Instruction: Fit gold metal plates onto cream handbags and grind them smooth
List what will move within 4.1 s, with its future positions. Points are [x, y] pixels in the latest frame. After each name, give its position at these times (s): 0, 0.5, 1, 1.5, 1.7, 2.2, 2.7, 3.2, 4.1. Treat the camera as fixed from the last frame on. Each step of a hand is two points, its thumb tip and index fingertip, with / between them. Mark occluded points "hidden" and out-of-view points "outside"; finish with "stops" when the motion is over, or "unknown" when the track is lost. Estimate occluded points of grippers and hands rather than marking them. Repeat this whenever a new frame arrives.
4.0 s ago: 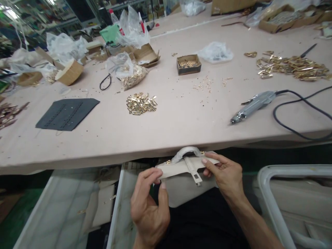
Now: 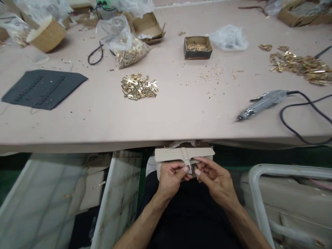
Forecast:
gold clasp plate: [193, 167] [187, 171] [186, 173] [186, 175] [187, 172] [186, 173] stops
left hand: [191, 167]/[192, 170] [191, 169]/[191, 170] [188, 172]/[192, 169] [189, 164]/[190, 173] [187, 163]/[187, 175] [190, 167]/[185, 174] [191, 168]/[186, 171] [190, 168]/[186, 175] [190, 174]/[181, 173]
right hand: [197, 172]/[196, 161] [190, 169]/[188, 162] [186, 168]/[185, 165] [187, 169]/[189, 166] [189, 173]/[191, 172] [186, 175]/[187, 181] [188, 176]/[189, 180] [188, 178]/[190, 182] [188, 179]/[190, 184]

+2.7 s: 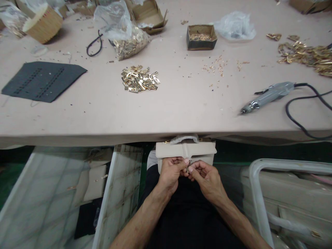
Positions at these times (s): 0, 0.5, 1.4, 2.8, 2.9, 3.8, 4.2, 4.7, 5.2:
gold clasp plate: [188, 167] [188, 167] [188, 167] [188, 167] [188, 167] [185, 170] [192, 160] [190, 154] [188, 151]
left hand: [192, 160]/[188, 163] [192, 160]/[187, 167] [191, 166]/[182, 165] [192, 162]/[190, 161] [193, 163]/[191, 162] [190, 159]/[185, 166] [186, 161]/[182, 153] [192, 157]/[193, 150] [191, 154]/[189, 147]
right hand: [189, 167]/[190, 172] [189, 169]/[190, 173] [189, 171]/[191, 175] [188, 172]/[190, 172] [188, 172]/[190, 172] [192, 174]/[184, 170] [197, 154]/[195, 158] [191, 149]/[191, 154] [189, 147]/[188, 149]

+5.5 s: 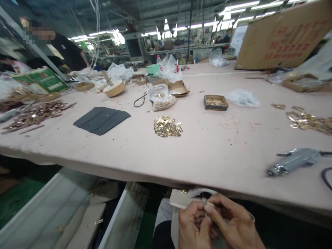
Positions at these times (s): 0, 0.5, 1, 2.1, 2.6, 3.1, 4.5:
cream handbag: [200, 211] [204, 216] [202, 213] [205, 216] [203, 217] [205, 220] [206, 222]
gold clasp plate: [209, 210] [200, 209] [199, 207] [201, 203] [208, 206] [210, 211] [211, 212]
gold slotted backing plate: hidden hidden hidden [201, 159] [211, 207] [213, 213] [213, 212]
left hand: [214, 214]/[212, 213] [205, 213]/[202, 214] [203, 210]/[200, 212] [207, 206]/[208, 209] [213, 206]/[216, 203] [216, 215]/[220, 205] [217, 215]/[221, 208]
right hand: [207, 210]/[208, 211] [188, 148]/[190, 149] [177, 136]/[174, 135] [204, 161]/[200, 153] [214, 204]/[212, 197] [217, 208]/[213, 206] [218, 210]/[213, 205]

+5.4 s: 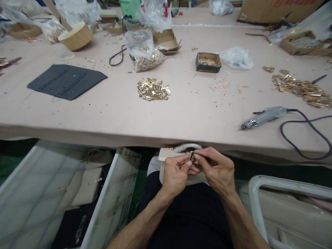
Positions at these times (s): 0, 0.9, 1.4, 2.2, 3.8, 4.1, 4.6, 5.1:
cream handbag: [187, 165] [189, 166] [189, 167] [190, 165] [188, 157] stops
grey corded electric screwdriver: [265, 117] [265, 117] [265, 117] [265, 116] [276, 113] stops
left hand: [197, 161]/[198, 155] [199, 164]/[202, 159] [197, 163]/[198, 158] [197, 157]/[193, 157] [194, 152]/[191, 154] stops
right hand: [197, 156]/[194, 154] [197, 157]/[197, 155] [196, 156]/[195, 154] [265, 114]/[275, 116] [277, 101]/[283, 105] stops

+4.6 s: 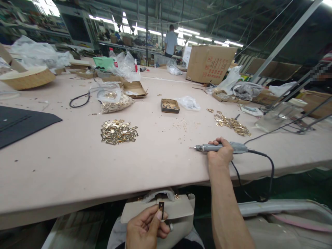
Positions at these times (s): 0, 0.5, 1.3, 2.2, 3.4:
cream handbag: [159, 217] [159, 219] [161, 221] [159, 226] [158, 231]
grey corded electric screwdriver: [222, 147] [222, 148] [222, 148] hidden [194, 226]

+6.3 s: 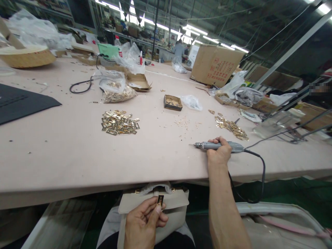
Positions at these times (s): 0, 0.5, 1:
cream handbag: [155, 212] [155, 212] [156, 219]
grey corded electric screwdriver: [219, 146] [220, 146] [227, 175]
right hand: [218, 138]/[223, 141] [219, 138]/[223, 141] [225, 164]/[228, 166]

